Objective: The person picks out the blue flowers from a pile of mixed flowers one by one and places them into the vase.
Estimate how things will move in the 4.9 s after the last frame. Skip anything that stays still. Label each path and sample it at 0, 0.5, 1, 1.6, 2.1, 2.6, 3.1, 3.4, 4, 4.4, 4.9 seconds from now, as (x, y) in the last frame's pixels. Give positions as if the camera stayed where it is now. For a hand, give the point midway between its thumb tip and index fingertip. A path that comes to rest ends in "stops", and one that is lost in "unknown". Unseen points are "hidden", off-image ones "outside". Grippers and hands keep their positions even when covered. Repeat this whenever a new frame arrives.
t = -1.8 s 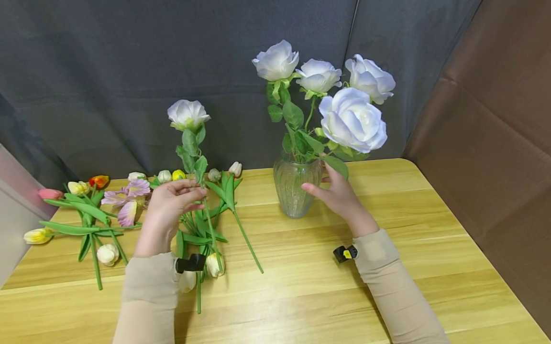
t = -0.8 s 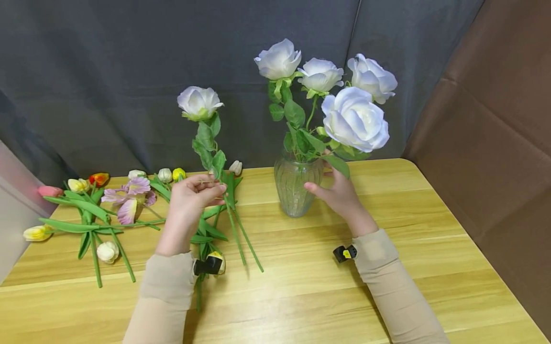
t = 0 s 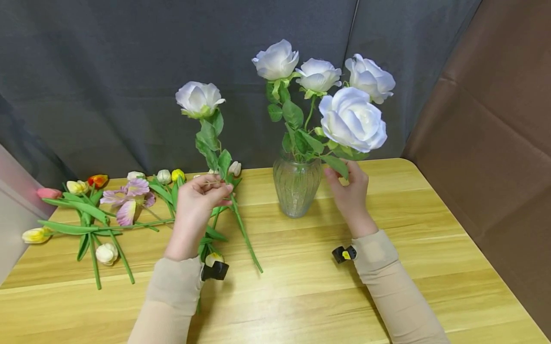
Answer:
pale blue rose with leafy stem: (210, 141) (205, 137) (213, 138) (227, 140) (235, 144) (239, 146) (244, 146) (245, 146) (276, 133) (298, 121) (326, 112)
left hand: (218, 184) (220, 182) (227, 184) (238, 188) (244, 191) (247, 193) (250, 191) (250, 191) (246, 188) (249, 191) (264, 193)
right hand: (317, 168) (312, 182) (278, 199) (250, 210) (250, 213) (252, 212) (254, 210) (255, 208) (262, 200) (270, 193) (281, 180)

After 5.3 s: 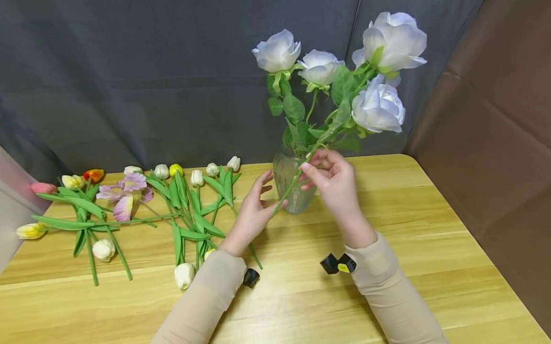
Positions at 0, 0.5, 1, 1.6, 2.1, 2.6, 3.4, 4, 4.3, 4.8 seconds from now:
pale blue rose with leafy stem: (354, 96) (377, 86) (394, 79) (410, 92) (418, 95) (429, 99) (433, 99) (400, 92) (389, 92) (366, 88)
right hand: (293, 164) (307, 150) (314, 136) (325, 124) (331, 121) (336, 119) (327, 131) (313, 140) (307, 142) (302, 147)

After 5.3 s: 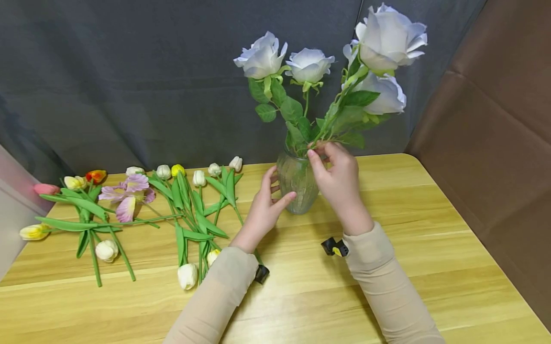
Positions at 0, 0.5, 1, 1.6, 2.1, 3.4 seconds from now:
pale blue rose with leafy stem: (353, 87) (353, 107) (357, 118) (374, 118) stops
right hand: (297, 151) (294, 155) (294, 154) (302, 151) (307, 158) unknown

